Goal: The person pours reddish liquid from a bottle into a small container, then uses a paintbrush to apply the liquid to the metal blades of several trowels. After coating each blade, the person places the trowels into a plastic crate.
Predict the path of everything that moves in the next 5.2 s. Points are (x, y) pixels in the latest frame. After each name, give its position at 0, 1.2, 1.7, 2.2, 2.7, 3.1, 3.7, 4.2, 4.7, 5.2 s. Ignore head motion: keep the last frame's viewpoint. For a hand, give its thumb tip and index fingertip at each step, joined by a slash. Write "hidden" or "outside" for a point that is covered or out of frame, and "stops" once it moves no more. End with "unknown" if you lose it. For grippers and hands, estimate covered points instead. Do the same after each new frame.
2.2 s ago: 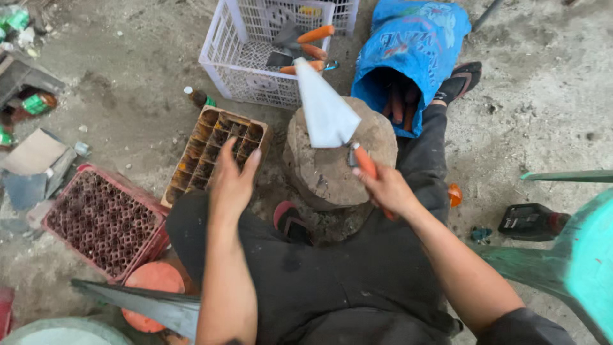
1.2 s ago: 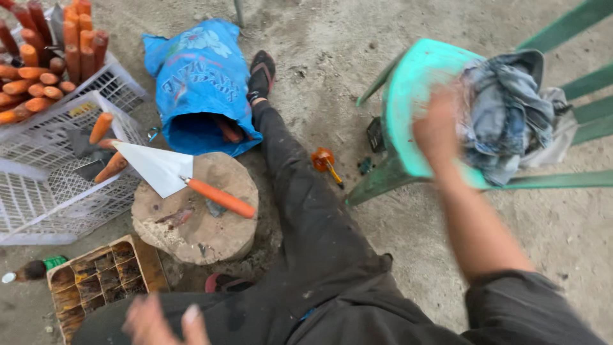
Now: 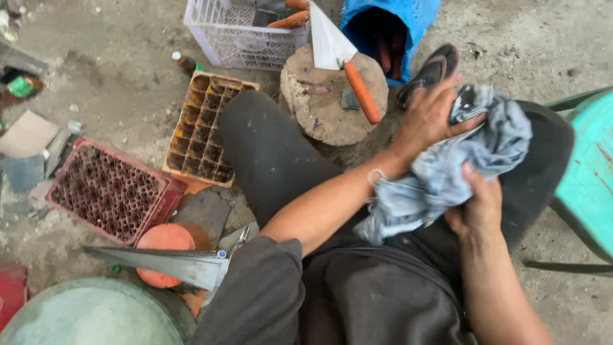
blue-grey denim rag: (455, 163) hidden hidden hidden (612, 166) stops
brown bottle with green label: (188, 65) (188, 65) (188, 65) (189, 66) (172, 49) (184, 40) (313, 55) (343, 51) (308, 41) (265, 44)
white bottle cap: (176, 56) (176, 56) (176, 56) hidden hidden hidden (287, 45) (316, 60) (288, 53) (251, 41)
small orange plastic cup: (433, 130) (433, 130) (433, 130) (433, 130) (433, 130) (433, 130) (433, 130) (436, 119) (445, 60) (325, 101)
yellow-handled paintbrush: (426, 143) (426, 143) (426, 143) (426, 143) (426, 143) (431, 143) (437, 143) (438, 129) (455, 68) (341, 95)
left hand: (475, 123)/(465, 100) (280, 123)/(251, 98) (219, 102)/(211, 97) (178, 68)/(167, 64) (167, 56)/(159, 65) (160, 40)/(150, 44) (288, 59)/(278, 46) (321, 71)/(313, 59) (295, 63)/(285, 52) (263, 49)/(248, 41)
right hand: (486, 156)/(473, 135) (469, 126)/(484, 114) (464, 127)/(482, 120) (446, 120)/(465, 113) (451, 90)/(465, 77) (501, 124)/(498, 123) (430, 143)/(445, 147) (431, 129)/(439, 136) (450, 74)/(457, 76) (341, 104)/(350, 95)

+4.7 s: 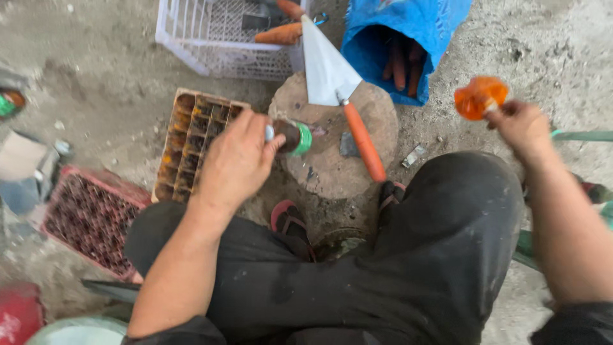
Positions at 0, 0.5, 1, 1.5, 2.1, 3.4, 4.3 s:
brown bottle with green label: (288, 136) (160, 177) (140, 182) (286, 145) (320, 124) (297, 311) (344, 201)
white bottle cap: (268, 133) (204, 129) (200, 132) (235, 114) (256, 91) (301, 203) hidden
small orange plastic cup: (480, 98) (325, 157) (315, 162) stops
yellow-handled paintbrush: (493, 108) (344, 151) (338, 158) (562, 137) outside (371, 162) (393, 151)
left hand: (280, 141)/(267, 127) (239, 122)/(220, 113) (236, 125)/(217, 119) (245, 117)/(228, 111) (262, 93)/(244, 83) (331, 189)/(321, 151) (291, 82)/(299, 91)
right hand: (486, 110)/(495, 111) (343, 160)/(356, 144) (344, 172)/(361, 157) (545, 162)/(561, 146) outside (360, 196)/(352, 158) (380, 186)/(387, 150)

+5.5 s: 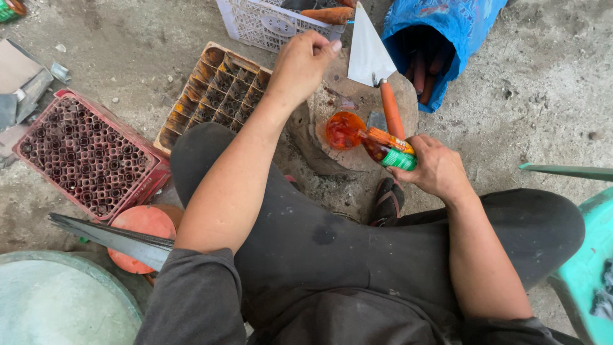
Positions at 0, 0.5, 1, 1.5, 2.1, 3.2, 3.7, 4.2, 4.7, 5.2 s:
pointed steel trowel with orange handle: (377, 75) (377, 75) (377, 75) (377, 75) (377, 75) (377, 75) (345, 95) (375, 75) outside outside
brown bottle with green label: (387, 150) (388, 149) (388, 146) (392, 144) (409, 155) (539, 130) (489, 133) (491, 142) (490, 154) (490, 154)
white bottle cap: hidden hidden hidden hidden (422, 115) (562, 117) (499, 122) (504, 138) (505, 152) (505, 152)
yellow-handled paintbrush: (397, 144) (400, 138) (400, 136) (402, 132) (414, 147) (532, 144) (481, 151) (484, 161) (500, 176) (611, 105)
left hand: (339, 44)/(329, 52) (356, 67)/(347, 66) (365, 83)/(359, 79) (378, 105)/(373, 98) (396, 127)/(399, 98) (337, 97)/(326, 97) (341, 29)/(332, 38) outside outside outside
right hand: (393, 172)/(409, 144) (387, 167)/(406, 146) (383, 165)/(400, 140) (379, 161)/(400, 143) (390, 168)/(403, 142) (502, 138)/(522, 141) (460, 144)/(485, 147) (464, 147)/(490, 154) (492, 159)/(513, 169) (595, 139)/outside

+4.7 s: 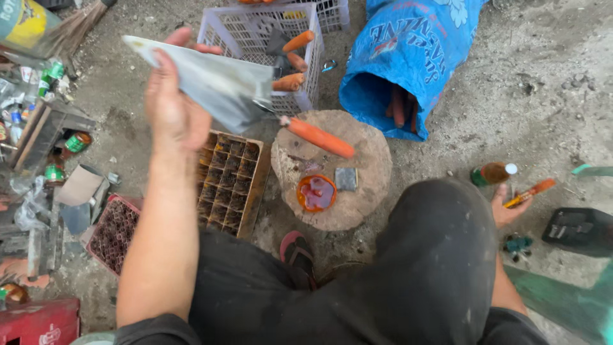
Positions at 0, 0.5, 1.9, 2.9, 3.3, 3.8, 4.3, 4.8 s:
pointed steel trowel with orange handle: (244, 101) (119, 145) (188, 188) (208, 197) (206, 196) (199, 198) (189, 198) (211, 194)
yellow-handled paintbrush: (525, 196) (545, 143) (347, 181) (325, 186) (318, 188) (342, 187) (364, 172) (307, 194)
left hand: (160, 51)/(187, 35) outside/(25, 132) (85, 187)/(118, 176) (105, 196)/(138, 186) (101, 198)/(135, 185) (88, 202)/(122, 189) (73, 204)/(106, 192) (99, 191)/(131, 186)
right hand: (508, 178)/(544, 186) (536, 187)/(558, 153) (360, 169)/(363, 169) (353, 183)/(352, 179) (345, 185)/(344, 180) (367, 182)/(367, 178) (391, 169)/(393, 165) (329, 199)/(333, 191)

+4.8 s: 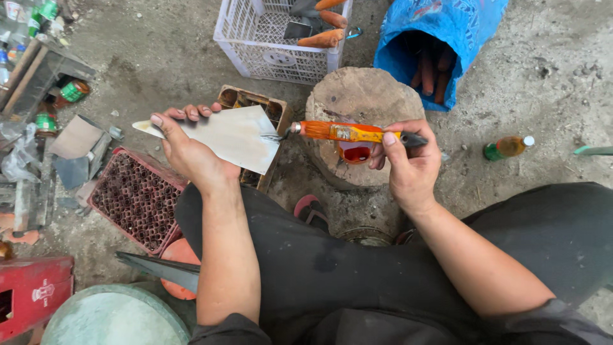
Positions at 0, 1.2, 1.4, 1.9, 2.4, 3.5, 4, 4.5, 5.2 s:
pointed steel trowel with orange handle: (257, 137) (243, 139) (229, 135) (243, 131) (257, 127) (260, 126) (256, 112) (246, 83) (274, 120)
yellow-handled paintbrush: (364, 134) (409, 146) (409, 140) (392, 137) (411, 135) (406, 140) (425, 114) (434, 109) (391, 140)
left hand: (151, 120)/(180, 119) (127, 126)/(158, 123) (105, 126)/(140, 117) (137, 126)/(158, 117) (163, 124)/(185, 112) (166, 119)/(189, 106) (141, 111)/(165, 100) (126, 66)/(147, 68) (161, 83)/(182, 99)
right hand: (389, 138)/(391, 132) (430, 147)/(433, 145) (430, 138)/(433, 136) (400, 137)/(405, 134) (445, 125)/(444, 125) (434, 127)/(433, 128) (441, 118)/(441, 113) (451, 120)/(452, 114) (424, 138)/(419, 131)

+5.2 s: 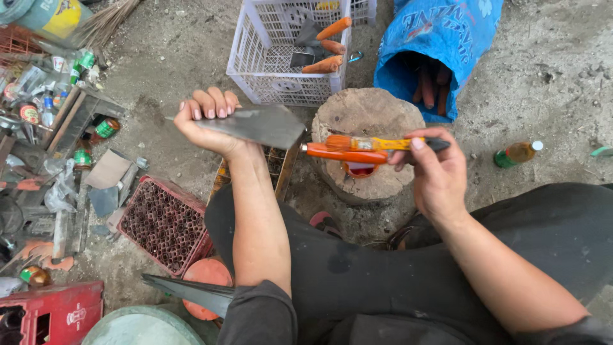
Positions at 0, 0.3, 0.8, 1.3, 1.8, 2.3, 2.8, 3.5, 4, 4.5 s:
pointed steel trowel with orange handle: (280, 132) (277, 133) (270, 135) (263, 138) (251, 136) (256, 143) (261, 150) (251, 147) (245, 144) (253, 112)
yellow-handled paintbrush: (388, 144) (369, 142) (403, 145) (401, 150) (418, 150) (390, 133) (381, 139) (400, 157) (410, 157) (424, 140)
left hand: (180, 104)/(198, 116) (181, 107)/(195, 118) (172, 110)/(187, 120) (157, 118)/(175, 127) (143, 121)/(160, 129) (151, 127)/(165, 132) (155, 136)/(169, 135) (138, 131)/(153, 135) (134, 123)/(152, 133) (130, 99)/(163, 98)
right hand: (419, 141)/(414, 134) (395, 134)/(392, 132) (429, 135)/(426, 134) (424, 140)/(424, 140) (442, 144)/(443, 145) (416, 124)/(416, 124) (403, 124)/(403, 124) (422, 146)/(422, 148) (435, 149)/(433, 150) (452, 129)/(453, 132)

